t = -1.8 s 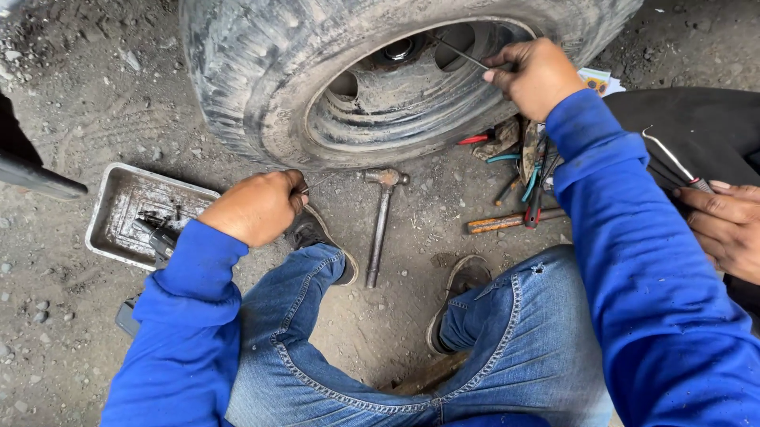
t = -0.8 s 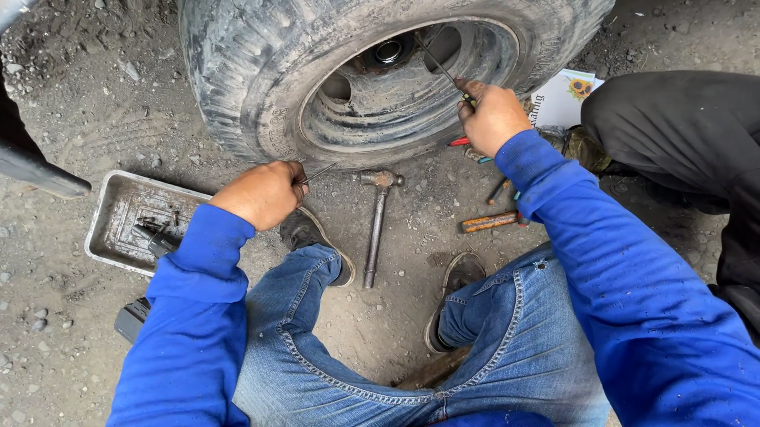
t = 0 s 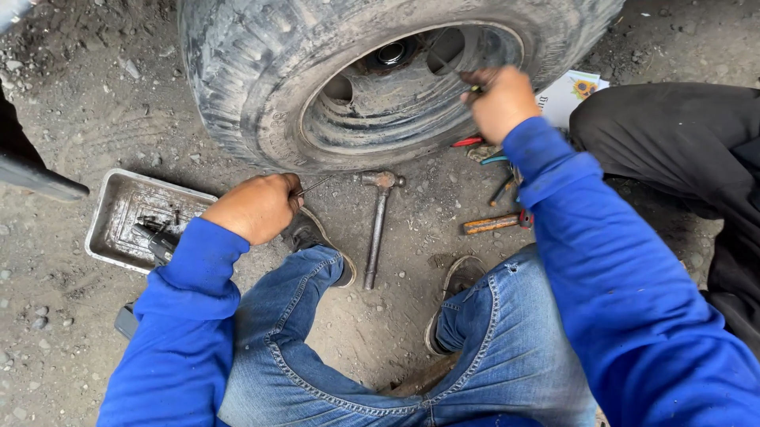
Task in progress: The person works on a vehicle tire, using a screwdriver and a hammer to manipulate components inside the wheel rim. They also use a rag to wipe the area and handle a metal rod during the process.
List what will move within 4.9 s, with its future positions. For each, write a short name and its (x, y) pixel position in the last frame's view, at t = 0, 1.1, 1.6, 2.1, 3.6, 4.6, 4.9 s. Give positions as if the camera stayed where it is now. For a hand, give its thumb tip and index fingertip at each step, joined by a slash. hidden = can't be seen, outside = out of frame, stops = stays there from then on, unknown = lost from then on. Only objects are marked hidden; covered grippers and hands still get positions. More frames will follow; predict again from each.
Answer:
long screwdriver with dark shaft: (457, 74) (449, 75) (435, 83) (468, 58) (438, 77) (467, 50) (470, 57)
small thin screwdriver with silver shaft and black handle: (297, 195) (297, 189) (295, 192) (298, 191) (422, 103) (455, 66) (440, 71)
left hand: (298, 201)/(293, 200) (296, 199)/(292, 197) (295, 195)/(292, 200) (298, 199)/(294, 198) (437, 96)/(434, 100) (470, 60)/(473, 57) (452, 61)/(455, 59)
right hand: (465, 97)/(460, 77) (464, 100)/(455, 80) (439, 119)/(438, 100) (486, 75)/(479, 59) (447, 89)/(445, 78) (481, 61)/(476, 58) (486, 69)/(480, 66)

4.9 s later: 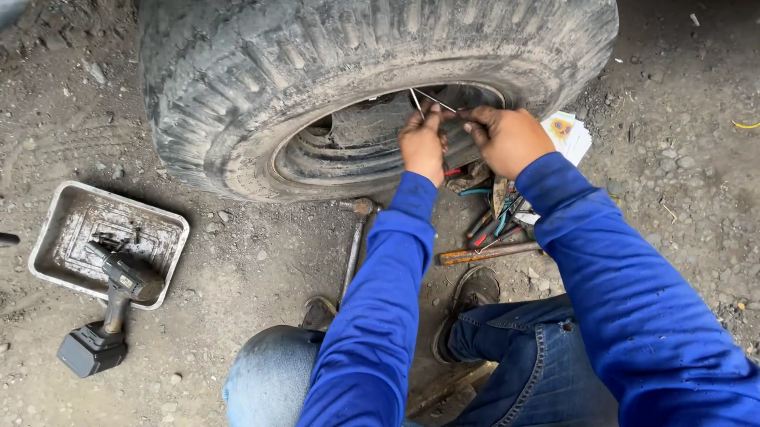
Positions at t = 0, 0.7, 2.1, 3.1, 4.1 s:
long screwdriver with dark shaft: (452, 110) (437, 127) (433, 130) (452, 102) (431, 121)
small thin screwdriver with silver shaft and black handle: (423, 116) (403, 119) (402, 121) (411, 111) (402, 117)
left hand: (435, 108)/(438, 106) (419, 104)/(408, 94) (415, 99)/(408, 87) (421, 84)/(424, 94) (409, 94)/(404, 83)
right hand: (468, 125)/(462, 119) (445, 140)/(437, 124) (440, 151)/(435, 127) (462, 121)/(453, 110) (444, 159)/(437, 125)

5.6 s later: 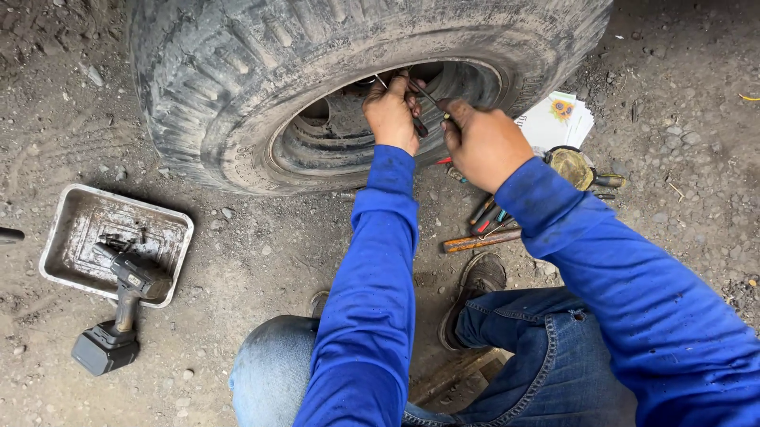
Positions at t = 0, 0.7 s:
long screwdriver with dark shaft: (436, 103) (421, 110)
right hand: (447, 128)/(445, 110) (432, 140)/(431, 116)

